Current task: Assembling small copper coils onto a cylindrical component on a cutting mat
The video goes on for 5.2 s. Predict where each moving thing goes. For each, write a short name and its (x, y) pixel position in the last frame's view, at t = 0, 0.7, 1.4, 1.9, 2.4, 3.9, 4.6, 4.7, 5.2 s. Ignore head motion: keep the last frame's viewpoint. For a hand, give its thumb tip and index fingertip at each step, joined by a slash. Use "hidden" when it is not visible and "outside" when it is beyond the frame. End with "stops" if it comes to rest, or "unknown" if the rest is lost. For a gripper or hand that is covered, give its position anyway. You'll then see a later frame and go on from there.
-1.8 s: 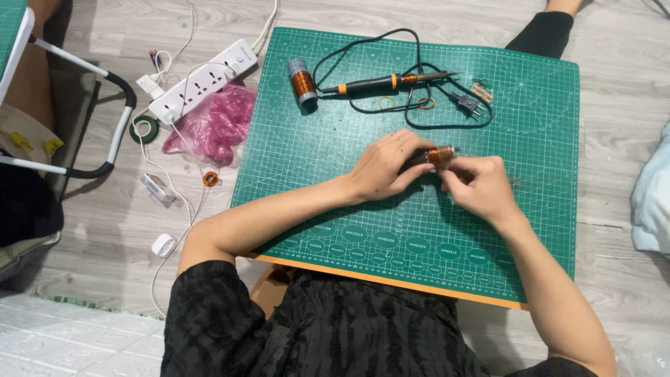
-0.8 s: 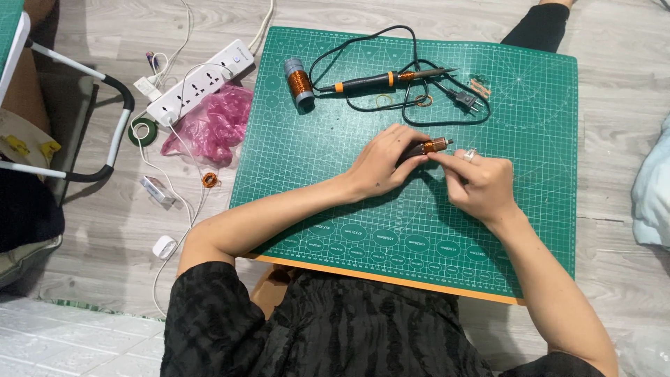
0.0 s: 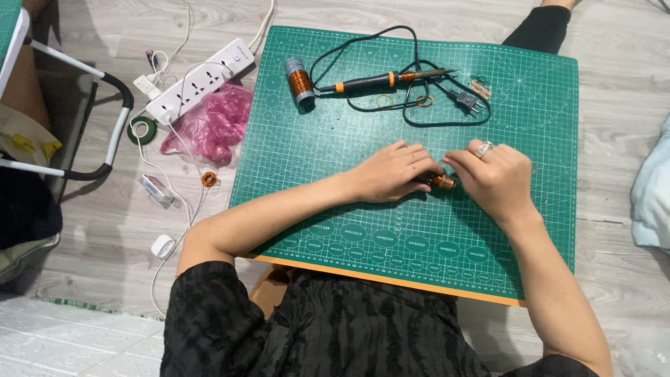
dark screwdriver wrapped with copper coil: (431, 180) (420, 148) (452, 200) (522, 230) (509, 232) (412, 145) (389, 141) stops
left hand: (431, 190)/(438, 171) (424, 158)/(431, 140) (451, 215)/(464, 184) (519, 238)/(530, 225) (508, 247)/(521, 228) (425, 150)/(424, 153) (418, 144)/(406, 142) (419, 144)/(407, 141) (415, 139)/(405, 135)
right hand: (448, 154)/(453, 156) (440, 164)/(436, 170) (467, 179)/(466, 181) (536, 246)/(532, 249) (532, 244)/(528, 235) (441, 165)/(439, 154) (438, 162)/(444, 150) (442, 160)/(447, 146) (447, 156)/(458, 145)

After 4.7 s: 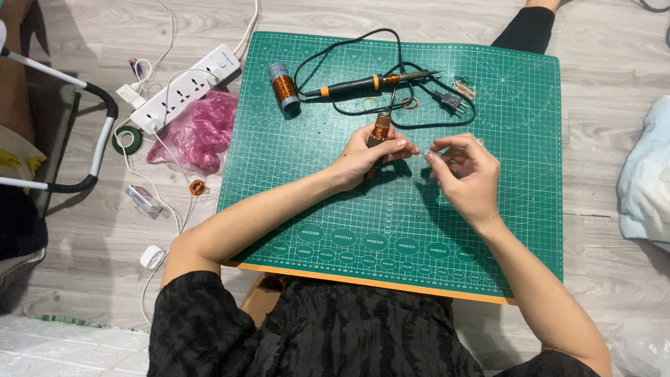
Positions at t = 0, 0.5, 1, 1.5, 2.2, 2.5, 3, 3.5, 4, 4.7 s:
thin copper wire strand: (423, 153) (429, 148) (423, 154) (418, 148) (415, 144) (416, 148) (415, 151) (419, 154) (437, 132) (426, 155)
left hand: (408, 140)/(396, 138) (404, 135)/(393, 132) (414, 161)/(396, 141) (406, 140)/(388, 132) (400, 133)/(386, 131) (405, 140)/(392, 137) (400, 136)/(387, 131) (401, 135)/(392, 131) (393, 126)/(395, 128) (403, 138)/(403, 140)
right hand: (431, 156)/(436, 142) (436, 152)/(447, 140) (429, 161)/(435, 146) (427, 159)/(430, 146) (428, 157)/(435, 147) (433, 148)/(432, 144) (425, 168)/(419, 150) (429, 161)/(423, 159) (463, 145)/(455, 142) (416, 163)/(426, 133)

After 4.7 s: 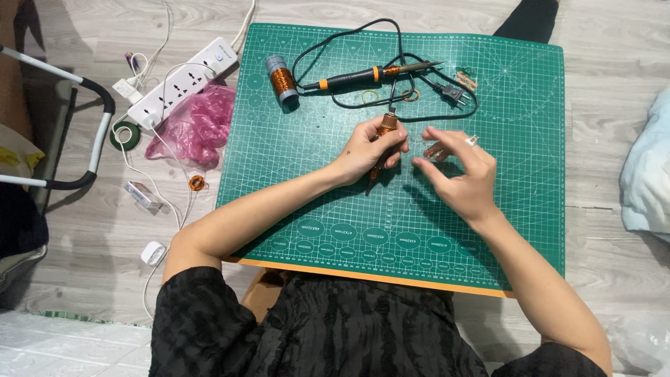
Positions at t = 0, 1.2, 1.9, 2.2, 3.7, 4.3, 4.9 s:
dark screwdriver wrapped with copper coil: (384, 138) (383, 140) (381, 140) (379, 140) (377, 139) (380, 149) (377, 152)
left hand: (404, 131)/(404, 133) (406, 134)/(408, 134) (412, 150)/(405, 134) (412, 150)/(402, 130) (411, 140)/(394, 131) (414, 152)/(396, 145) (399, 152)/(394, 152)
right hand: (417, 157)/(427, 126) (428, 145)/(427, 143) (424, 150)/(426, 145) (420, 152)/(423, 145) (448, 153)/(427, 162) (454, 150)/(433, 154) (457, 151)/(436, 159)

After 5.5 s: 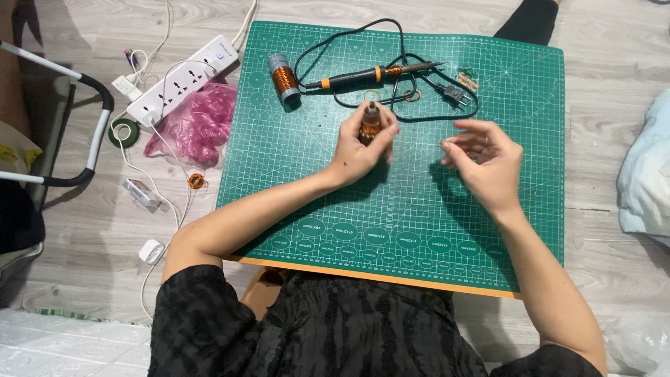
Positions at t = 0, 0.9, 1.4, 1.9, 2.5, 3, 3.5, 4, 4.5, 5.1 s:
dark screwdriver wrapped with copper coil: (370, 128) (383, 133) stops
left hand: (396, 129)/(390, 132) (416, 160)/(405, 124) (414, 150)/(400, 127) (413, 150)/(398, 129) (415, 151)/(400, 128) (416, 154)/(403, 131) (417, 155)/(404, 129) (417, 148)/(404, 124) stops
right hand: (447, 146)/(455, 121) (430, 148)/(437, 138) (424, 162)/(428, 139) (432, 148)/(436, 135) (427, 149)/(429, 139) (435, 141)/(433, 140) (437, 141)/(436, 142) (435, 145)/(430, 140) (437, 158)/(424, 162) (423, 162)/(424, 150)

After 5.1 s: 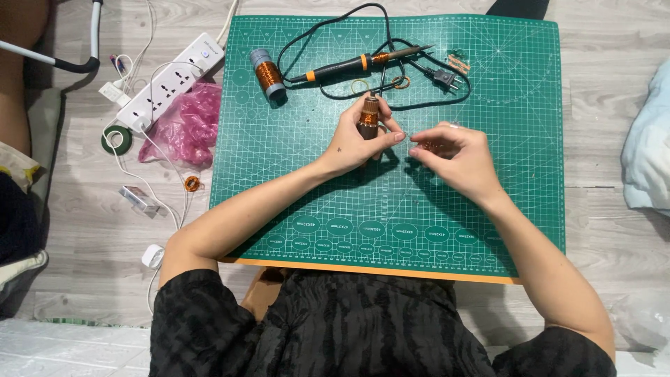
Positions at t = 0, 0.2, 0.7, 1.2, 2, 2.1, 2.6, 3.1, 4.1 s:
dark screwdriver wrapped with copper coil: (367, 126) (368, 126) (376, 130) (373, 129) (366, 122) (366, 122) (367, 123) (368, 123) (377, 137)
thin copper wire strand: (408, 141) (409, 139) (415, 145) (416, 145) (418, 146) (417, 147) (407, 155) (405, 160) (415, 139)
left hand: (403, 138)/(391, 115) (403, 135)/(391, 113) (409, 160)/(404, 119) (408, 151)/(401, 118) (402, 133)/(389, 106) (401, 133)/(389, 106) (402, 135)/(391, 108) (402, 136)/(391, 108) (409, 165)/(405, 130)
right hand: (413, 152)/(413, 139) (413, 142)/(417, 136) (417, 144)/(432, 139) (433, 135)/(439, 129) (417, 157)/(428, 142) (417, 156)/(425, 140) (412, 157)/(416, 158) (408, 157)/(408, 157) (426, 136)/(427, 120)

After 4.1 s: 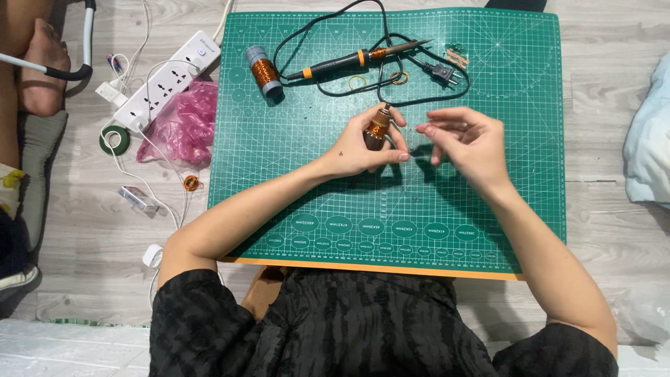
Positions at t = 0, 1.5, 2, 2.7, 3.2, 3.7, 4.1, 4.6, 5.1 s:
dark screwdriver wrapped with copper coil: (376, 133) (373, 127) (344, 101) (272, 93) (363, 128) (360, 127) (363, 127) (352, 134) (360, 149)
thin copper wire strand: (415, 134) (439, 120) (458, 108) (484, 92) hidden hidden hidden (538, 92) (538, 92)
left hand: (408, 161)/(404, 125) (407, 145)/(399, 114) (377, 98)/(366, 86) (308, 100)/(293, 87) (395, 137)/(380, 126) (393, 140)/(375, 124) (392, 143)/(378, 122) (387, 134)/(367, 123) (385, 145)/(378, 142)
right hand: (426, 131)/(426, 115) (455, 109)/(451, 114) (515, 95)/(509, 102) (502, 80)/(505, 88) (478, 116)/(492, 127) (489, 116)/(525, 91) (408, 158)/(402, 156) (421, 146)/(406, 142) (433, 137)/(411, 138)

